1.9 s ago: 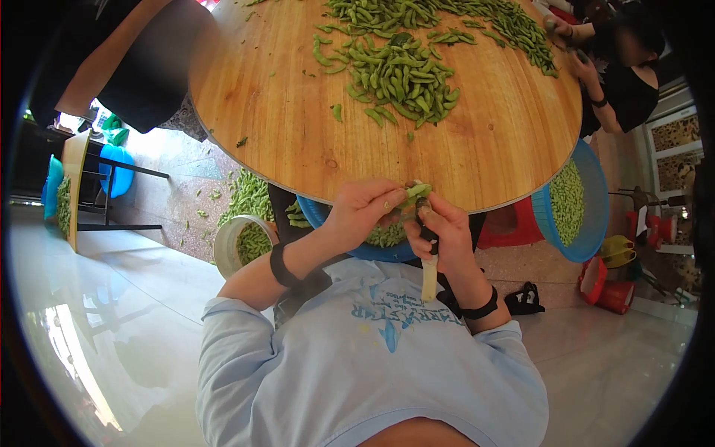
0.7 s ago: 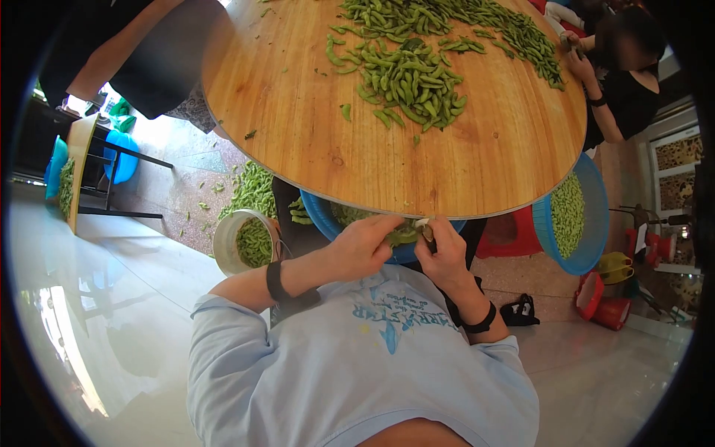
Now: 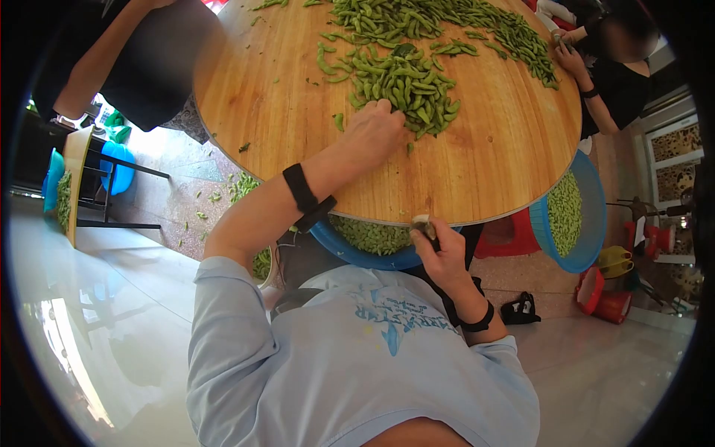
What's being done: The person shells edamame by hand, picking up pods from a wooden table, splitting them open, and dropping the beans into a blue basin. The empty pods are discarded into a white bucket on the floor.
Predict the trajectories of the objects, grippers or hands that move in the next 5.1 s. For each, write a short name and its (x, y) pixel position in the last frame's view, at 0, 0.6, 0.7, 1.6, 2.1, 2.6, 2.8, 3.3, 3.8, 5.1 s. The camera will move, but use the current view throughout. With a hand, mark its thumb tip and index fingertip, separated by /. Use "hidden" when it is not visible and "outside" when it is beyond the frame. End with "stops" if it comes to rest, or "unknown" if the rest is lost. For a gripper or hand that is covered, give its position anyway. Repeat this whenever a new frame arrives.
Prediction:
small knife with cream handle: (432, 235) (422, 253) (418, 254) (417, 260) (423, 267) (431, 237) (414, 251) (409, 251) (448, 234) (447, 234)
green edamame pod: (388, 152) (388, 173) (399, 180) (406, 207) (409, 208) (411, 220) (398, 247) hidden hidden hidden
left hand: (395, 127)/(397, 119) (376, 176)/(375, 167) (391, 190)/(389, 179) (392, 214)/(397, 208) (393, 219)/(397, 206) (397, 231)/(402, 223) (391, 257)/(389, 249) (275, 237)/(276, 228) (331, 193)/(336, 188) unknown
right hand: (415, 235)/(418, 224) (424, 217)/(412, 195) (419, 218)/(407, 196) (418, 223)/(401, 203) (423, 219)/(409, 207) (413, 227)/(421, 202) (405, 249)/(410, 230) (397, 248)/(399, 241) (438, 205)/(439, 194) (441, 206)/(442, 197)

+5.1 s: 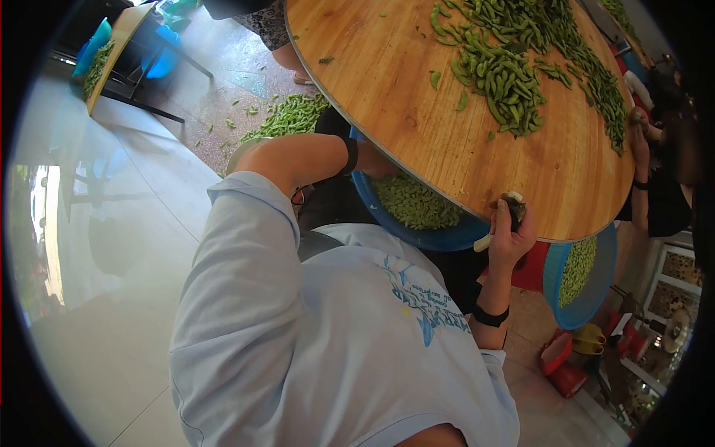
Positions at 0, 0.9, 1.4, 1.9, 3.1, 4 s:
small knife with cream handle: (496, 232) (499, 230) (501, 227) (504, 229) (476, 237) (475, 247)
right hand: (502, 203)/(507, 195) (502, 204)/(508, 196) (510, 207)/(514, 185) (514, 201)/(520, 177) (490, 196)/(484, 174) (492, 205)/(481, 182)

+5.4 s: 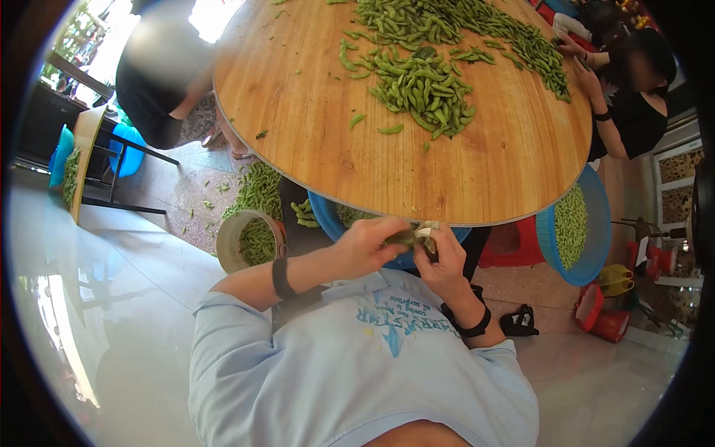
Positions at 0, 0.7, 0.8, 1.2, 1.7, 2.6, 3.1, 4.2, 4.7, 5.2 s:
small knife with cream handle: (430, 248) (430, 238) (434, 253) (422, 257) (445, 244) (437, 252) (444, 256) (435, 257) (434, 236) (436, 241)
short green edamame pod: (356, 120) (364, 135) (365, 137) (411, 208) hidden hidden hidden hidden hidden hidden
green edamame pod: (390, 130) (390, 130) (390, 130) (390, 130) (390, 130) (425, 197) (428, 205) (421, 208) (419, 218) (378, 217)
left hand: (399, 252)/(404, 234) (351, 126)/(348, 121) (362, 143)/(360, 136) (402, 210)/(404, 208) (313, 197)/(321, 190) (419, 203)/(423, 192) (416, 215)/(423, 204) (415, 213)/(422, 202) (416, 213)/(416, 211) (382, 228)/(381, 224)
right hand: (421, 244)/(426, 233) (423, 239)/(424, 214) (426, 231)/(424, 202) (419, 224)/(410, 195) (444, 217)/(441, 187) (439, 217)/(428, 187) (443, 218)/(427, 199) (431, 226)/(421, 200) (420, 230)/(422, 205) (418, 236)/(422, 224)

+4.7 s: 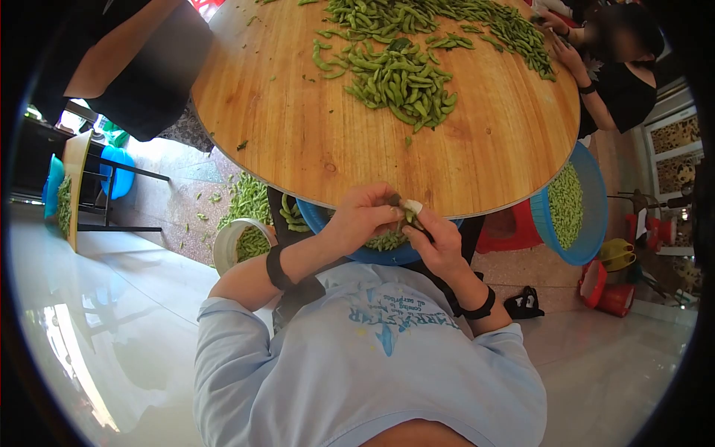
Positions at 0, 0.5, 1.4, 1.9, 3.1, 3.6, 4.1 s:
small knife with cream handle: (422, 232) (425, 237) (409, 233) (427, 256) (430, 271) (429, 275) (415, 269)
green edamame pod: (407, 215) (364, 218) hidden hidden hidden hidden hidden
green edamame pod: hidden hidden (314, 59) (396, 199) (412, 221) (415, 225) (393, 209)
left hand: (401, 211)/(402, 208) (368, 230)/(368, 225) (312, 68)/(311, 55) (383, 214)/(387, 204) (391, 225)/(391, 220) (396, 229)/(399, 227) (383, 223)/(382, 217)
right hand: (407, 228)/(406, 203) (407, 234)/(409, 221) (405, 239)/(400, 218) (421, 221)/(407, 200) (422, 232)/(401, 226) (425, 231)/(406, 225) (407, 219)/(393, 216)

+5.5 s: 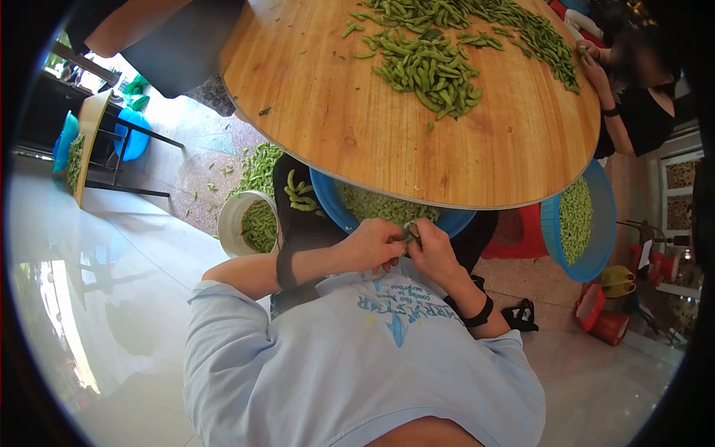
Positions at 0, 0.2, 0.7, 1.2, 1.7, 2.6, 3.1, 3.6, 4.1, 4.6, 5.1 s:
small knife with cream handle: (416, 235) (412, 226) (411, 212) (468, 250) (462, 254) (446, 247) (437, 231) (437, 237) (441, 251) (439, 252) (442, 260)
blue basin of shelled beans: (389, 210) (389, 210) (389, 210) (385, 216) (380, 218) (384, 226) stops
green edamame pod: (406, 236) (398, 226) (391, 206) (356, 211) (318, 217) hidden hidden hidden hidden hidden hidden
green edamame pod: hidden hidden hidden hidden hidden (392, 98) (419, 162) (421, 178) (423, 190) (423, 198) (414, 202)
left hand: (400, 245)/(398, 254) (390, 228)/(395, 224) (384, 212)/(392, 195) (353, 226)/(354, 219) (308, 218)/(314, 216) (390, 108)/(396, 98) (409, 178)/(412, 175) (413, 187)/(418, 178) (415, 196)/(414, 186) (417, 209)/(410, 207) (417, 202)/(424, 207)
right hand: (413, 241)/(415, 229) (410, 229)/(413, 219) (405, 213)/(408, 197) (418, 241)/(421, 240) (412, 253)/(414, 251) (431, 216)/(423, 192) (432, 192)/(423, 158) (433, 199)/(423, 171) (437, 204)/(424, 190) (431, 216)/(417, 199) (421, 219)/(426, 192)

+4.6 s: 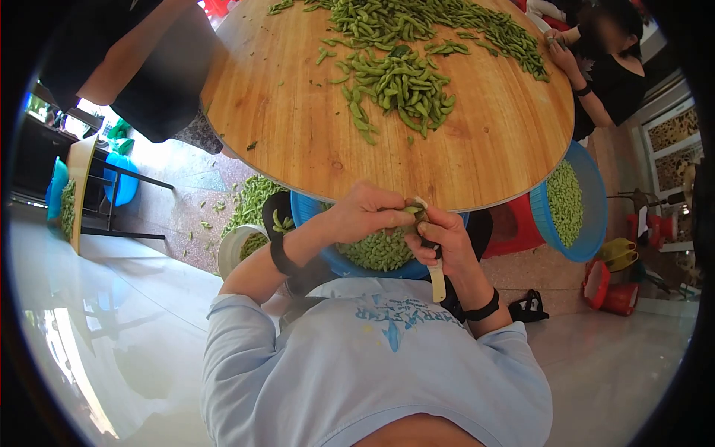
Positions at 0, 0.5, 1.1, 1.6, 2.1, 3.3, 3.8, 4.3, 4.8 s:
small knife with cream handle: (436, 257) (440, 264) (445, 273) (450, 228) (448, 228) (438, 250) (432, 250) (424, 229) (402, 239)
green edamame pod: hidden hidden hidden hidden (376, 91) (420, 193) (421, 192) (412, 216) (395, 231)
left hand: (409, 220)/(401, 219) (408, 214)/(415, 217) (410, 231)/(410, 202) (341, 116)/(343, 112) (370, 98)/(368, 88) (401, 195)/(409, 193) (407, 205)/(411, 194) (400, 230)/(401, 226) (387, 234)/(389, 234)
right hand: (422, 225)/(407, 211) (414, 229)/(415, 203) (423, 238)/(415, 211) (444, 186)/(436, 175) (447, 186)/(438, 180) (432, 209)/(414, 195) (428, 208)/(413, 193) (413, 224)/(419, 205) (401, 241)/(403, 233)

